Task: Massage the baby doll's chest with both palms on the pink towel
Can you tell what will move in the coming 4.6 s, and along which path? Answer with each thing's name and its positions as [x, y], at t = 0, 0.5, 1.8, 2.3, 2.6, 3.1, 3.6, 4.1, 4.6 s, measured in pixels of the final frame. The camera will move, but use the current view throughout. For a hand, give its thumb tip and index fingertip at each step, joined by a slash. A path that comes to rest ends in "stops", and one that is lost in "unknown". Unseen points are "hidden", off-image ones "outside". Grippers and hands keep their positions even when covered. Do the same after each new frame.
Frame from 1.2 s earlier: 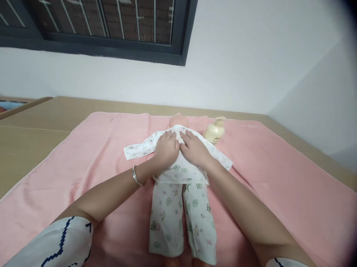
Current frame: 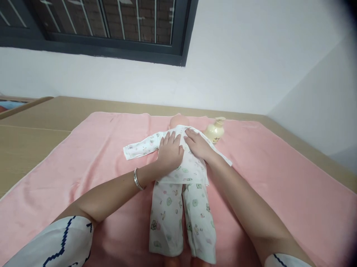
left hand: [179, 145]/[179, 134] [180, 145]/[179, 135] [175, 138]/[177, 131] [178, 142]/[177, 133] [176, 136]/[176, 131] [179, 141]/[178, 133] [178, 141]/[176, 133] [176, 139]/[176, 132] [174, 136]/[174, 130]
right hand: [185, 136]/[183, 130] [184, 138]/[183, 131] [180, 138]/[180, 130] [181, 139]/[180, 132] [179, 142]/[180, 133] [181, 139]/[180, 132] [183, 138]/[181, 131] [181, 141]/[180, 133] [181, 144]/[179, 136]

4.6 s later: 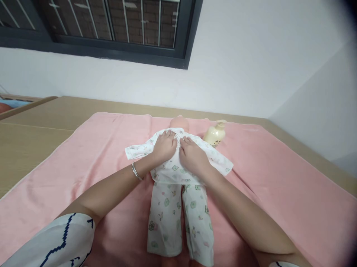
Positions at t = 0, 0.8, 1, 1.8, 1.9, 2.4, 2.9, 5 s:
left hand: [175, 137]/[175, 132] [176, 138]/[177, 133] [174, 134]/[177, 132] [179, 139]/[182, 137] [175, 135]/[179, 134] [180, 146]/[181, 136] [181, 147]/[180, 135] [173, 139]/[177, 134]
right hand: [182, 146]/[180, 137] [182, 142]/[182, 134] [180, 145]/[178, 137] [181, 143]/[181, 136] [179, 144]/[179, 136] [181, 140]/[181, 135] [179, 139]/[178, 134] [179, 157]/[177, 142]

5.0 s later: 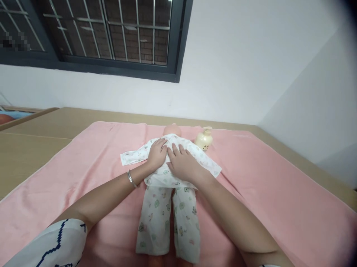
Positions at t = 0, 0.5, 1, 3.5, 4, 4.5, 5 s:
left hand: [164, 145]/[168, 140] [182, 125]/[191, 130] [184, 123]/[193, 129] unknown
right hand: [168, 161]/[168, 147] [203, 136]/[207, 121] [199, 137]/[198, 128] [130, 216]/[122, 188] [165, 160]/[156, 147] [168, 146]/[162, 140] [169, 148]/[173, 140]

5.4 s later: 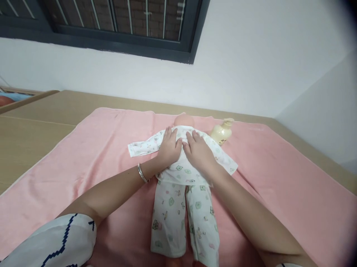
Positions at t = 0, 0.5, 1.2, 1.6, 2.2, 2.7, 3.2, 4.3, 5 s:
left hand: [180, 138]/[177, 129] [179, 138]/[179, 131] [180, 139]/[179, 133] [179, 140]/[180, 133] [178, 140]/[179, 133] [180, 140]/[183, 134] [182, 142]/[181, 134] [183, 145]/[182, 135] [182, 144]/[185, 138]

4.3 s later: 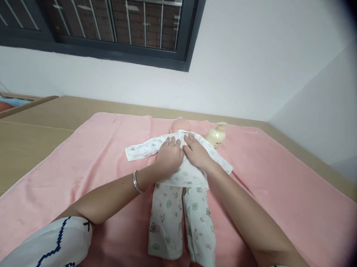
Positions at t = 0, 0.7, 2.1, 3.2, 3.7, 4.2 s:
left hand: [179, 148]/[178, 139] [178, 147]/[181, 141] [177, 140]/[180, 136] [177, 143]/[179, 135] [176, 145]/[179, 137] [178, 148]/[179, 139]
right hand: [184, 144]/[184, 135] [185, 143]/[184, 136] [181, 149]/[181, 140] [182, 146]/[181, 138] [183, 146]/[180, 138] [183, 143]/[179, 140]

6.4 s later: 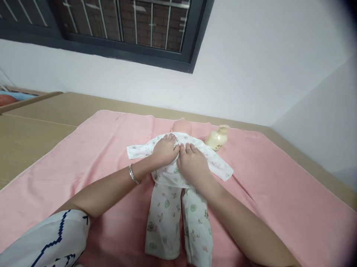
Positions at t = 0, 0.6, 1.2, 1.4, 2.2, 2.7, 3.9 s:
right hand: [182, 154]/[182, 143] [183, 154]/[184, 145] [184, 153]/[184, 144] [184, 150]/[185, 141] [184, 144]/[185, 137] stops

